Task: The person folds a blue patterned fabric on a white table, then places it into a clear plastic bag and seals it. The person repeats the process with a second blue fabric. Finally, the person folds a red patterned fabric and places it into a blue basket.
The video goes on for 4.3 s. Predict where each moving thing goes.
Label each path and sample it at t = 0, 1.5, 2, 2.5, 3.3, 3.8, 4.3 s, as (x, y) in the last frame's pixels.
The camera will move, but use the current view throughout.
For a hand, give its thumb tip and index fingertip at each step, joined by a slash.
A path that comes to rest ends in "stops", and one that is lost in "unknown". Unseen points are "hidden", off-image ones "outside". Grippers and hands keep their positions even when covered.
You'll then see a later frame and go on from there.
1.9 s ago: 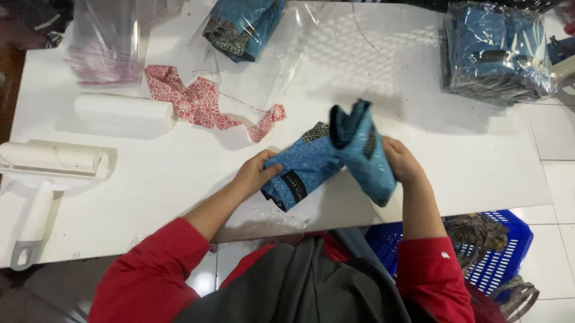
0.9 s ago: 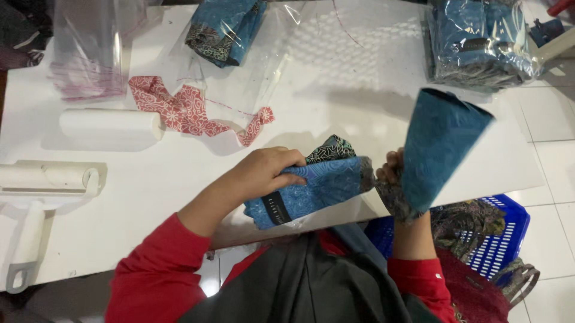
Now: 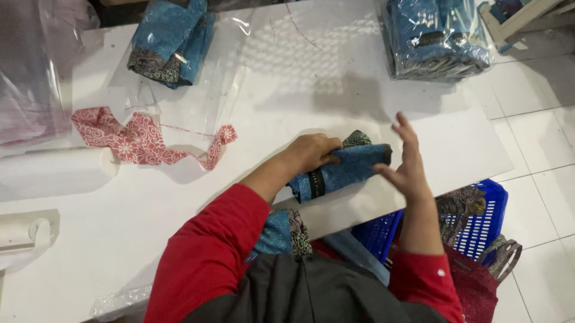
blue patterned fabric roll with black label: (341, 167) (345, 161) (343, 160) (340, 167) (340, 191) (330, 198) (353, 129)
left hand: (336, 160)/(337, 148) (319, 136)/(309, 136) (327, 135)/(321, 117) (334, 154)/(331, 131) (351, 199)/(342, 189) (354, 167)/(350, 152) (344, 167)/(359, 142)
right hand: (361, 168)/(376, 137) (375, 165)/(380, 169) (364, 176)/(378, 176) (347, 172)/(350, 148) (371, 172)/(358, 147) (356, 171)/(352, 136) (393, 122)/(393, 117)

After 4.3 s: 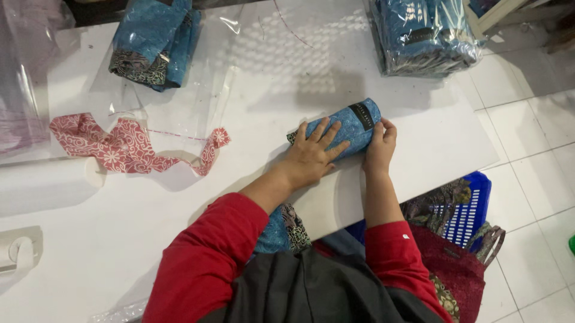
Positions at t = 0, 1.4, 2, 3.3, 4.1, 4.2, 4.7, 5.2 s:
blue patterned fabric roll with black label: (341, 128) (348, 136) (338, 132) (247, 156) (383, 183) (384, 184) (367, 189) (356, 183)
teal patterned fabric roll with black label: (280, 231) (280, 231) (280, 231) (318, 200) (366, 215) (365, 215) hidden hidden
left hand: (334, 167)/(348, 141) (321, 142)/(308, 106) (312, 129)/(303, 115) (197, 191)/(210, 164) (358, 165)/(359, 153) (360, 163)/(363, 151) (345, 172)/(345, 161) (341, 168)/(326, 145)
right hand: (380, 119)/(380, 114) (377, 138)/(384, 124) (322, 181)/(323, 161) (335, 204)/(327, 199) (374, 228)/(381, 214) (372, 223)/(375, 211) (387, 222)/(390, 207) (377, 196)/(385, 171)

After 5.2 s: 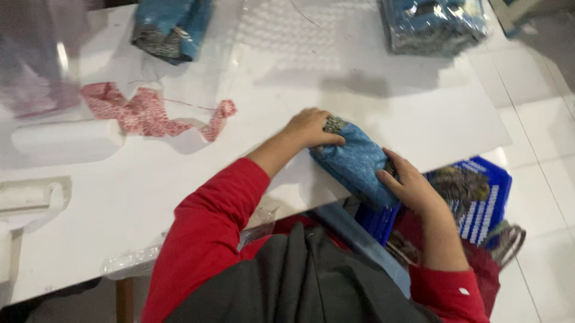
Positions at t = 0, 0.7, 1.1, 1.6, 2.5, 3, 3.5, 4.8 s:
blue patterned fabric roll with black label: (356, 163) (362, 180) (358, 169) (354, 155) (170, 130) (182, 128) (214, 106) (232, 87)
teal patterned fabric bundle with black label: (172, 29) (172, 29) (172, 29) (172, 29) (172, 29) (172, 29) outside (157, 5)
clear plastic bag: (184, 54) (184, 54) (184, 54) (184, 54) (184, 54) (183, 27) (176, 16) (218, 39)
left hand: (342, 148)/(328, 127) (332, 166)/(319, 92) (311, 241)/(339, 189) (349, 159)/(328, 115) (157, 128)/(164, 110) (166, 122)/(176, 110) (203, 94)/(214, 93) (216, 77)/(229, 78)
right hand: (376, 176)/(385, 154) (367, 192)/(369, 164) (384, 199)/(390, 201) (360, 158)/(356, 148) (229, 104)/(228, 78) (213, 59)/(210, 52) (222, 57)/(217, 50) (271, 83)/(273, 75)

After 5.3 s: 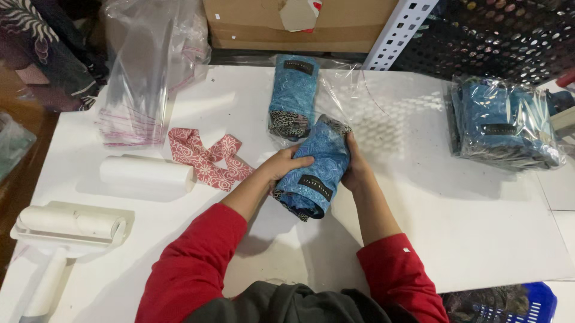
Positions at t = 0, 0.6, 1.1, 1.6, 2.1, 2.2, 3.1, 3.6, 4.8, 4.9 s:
blue patterned fabric roll with black label: (314, 167) (318, 161) (334, 158) (344, 163) (356, 167) (359, 165) (389, 153) (407, 148) (402, 169) (406, 166)
teal patterned fabric bundle with black label: (293, 97) (300, 94) (316, 106) (328, 122) (336, 131) (337, 131) (354, 136) (370, 130) (370, 138) (369, 139)
clear plastic bag: (314, 112) (317, 114) (333, 120) (336, 140) (344, 149) (344, 148) (359, 154) (374, 151) (375, 163) (375, 164)
left hand: (312, 162)/(314, 152) (304, 185)/(301, 152) (312, 170)/(303, 151) (323, 178)/(319, 155) (322, 205)/(344, 198) (326, 204)/(347, 197) (354, 192)/(372, 183) (361, 197)/(383, 187) (339, 237)/(346, 211) (338, 239)/(345, 213)
right hand: (351, 135)/(328, 139) (331, 151)/(325, 147) (336, 166)/(331, 160) (335, 181)/(331, 170) (348, 186)/(342, 178) (351, 185)/(340, 177) (365, 199)/(366, 197) (380, 180)/(385, 162) (389, 157)/(401, 132) (371, 182)/(385, 150)

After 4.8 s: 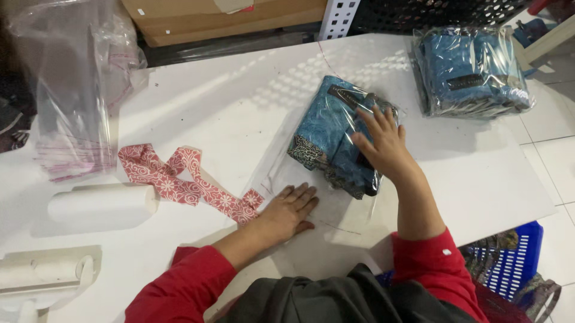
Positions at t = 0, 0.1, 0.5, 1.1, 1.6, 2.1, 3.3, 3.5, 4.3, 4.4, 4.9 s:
blue patterned fabric roll with black label: (364, 148) (367, 144) (366, 139) (354, 147) (356, 139) (358, 141) (356, 142) (358, 138) (351, 148) (350, 148) (358, 149)
teal patterned fabric bundle with black label: (325, 123) (324, 124) (317, 127) (310, 132) (311, 134) (312, 130) (311, 134) (312, 131) (308, 144) (307, 145) (313, 159)
clear plastic bag: (334, 148) (335, 148) (331, 147) (334, 148) (334, 145) (330, 145) (325, 139) (327, 136) (325, 144) (324, 144) (333, 150)
thin red and clear adhesive backing strip: hidden hidden hidden hidden hidden hidden outside (297, 284) stops
left hand: (313, 228)/(316, 200) (312, 229)/(315, 201) (310, 231)/(315, 206) (318, 236)/(320, 206) (318, 236)/(320, 207) (313, 231)/(313, 225) outside (261, 205)/(289, 191) (272, 172)/(274, 173) (271, 173)/(272, 173) (267, 184)/(265, 175)
right hand: (349, 138)/(358, 110) (335, 167)/(344, 131) (316, 178)/(326, 140) (372, 152)/(375, 122) (327, 179)/(333, 149) (322, 178)/(320, 156) (315, 190)/(313, 166) (318, 198)/(317, 170) (360, 214)/(357, 206) (367, 201)/(362, 197) (397, 184)/(395, 189)

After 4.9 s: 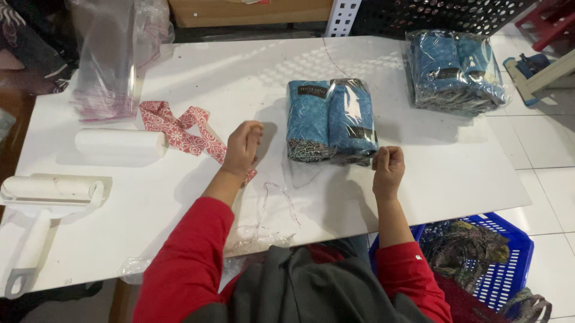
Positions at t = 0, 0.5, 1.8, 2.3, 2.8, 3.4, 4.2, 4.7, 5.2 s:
blue patterned fabric roll with black label: (351, 120) (351, 130) (348, 138) (362, 121) (365, 164) (342, 195) (319, 208) (346, 166) (373, 76)
teal patterned fabric bundle with black label: (308, 120) (307, 126) (305, 134) (310, 119) (316, 167) (305, 171) (313, 155) (346, 115) (347, 53)
clear plastic bag: (330, 124) (329, 131) (327, 138) (335, 120) (340, 166) (322, 184) (317, 181) (344, 143) (358, 67)
left hand: (263, 128)/(263, 124) (277, 179)/(281, 177) (280, 146)/(275, 151) (285, 146)/(288, 128) (270, 140)/(271, 130) (302, 200)/(301, 163) (287, 196)/(261, 161) (317, 128)/(294, 113) (354, 72)/(323, 80)
right hand: (383, 150)/(381, 156) (372, 190)/(376, 177) (368, 158)/(370, 168) (370, 150)/(368, 143) (399, 148)/(400, 136) (348, 158)/(357, 134) (345, 173)/(361, 143) (416, 141)/(413, 126) (413, 141)/(409, 136)

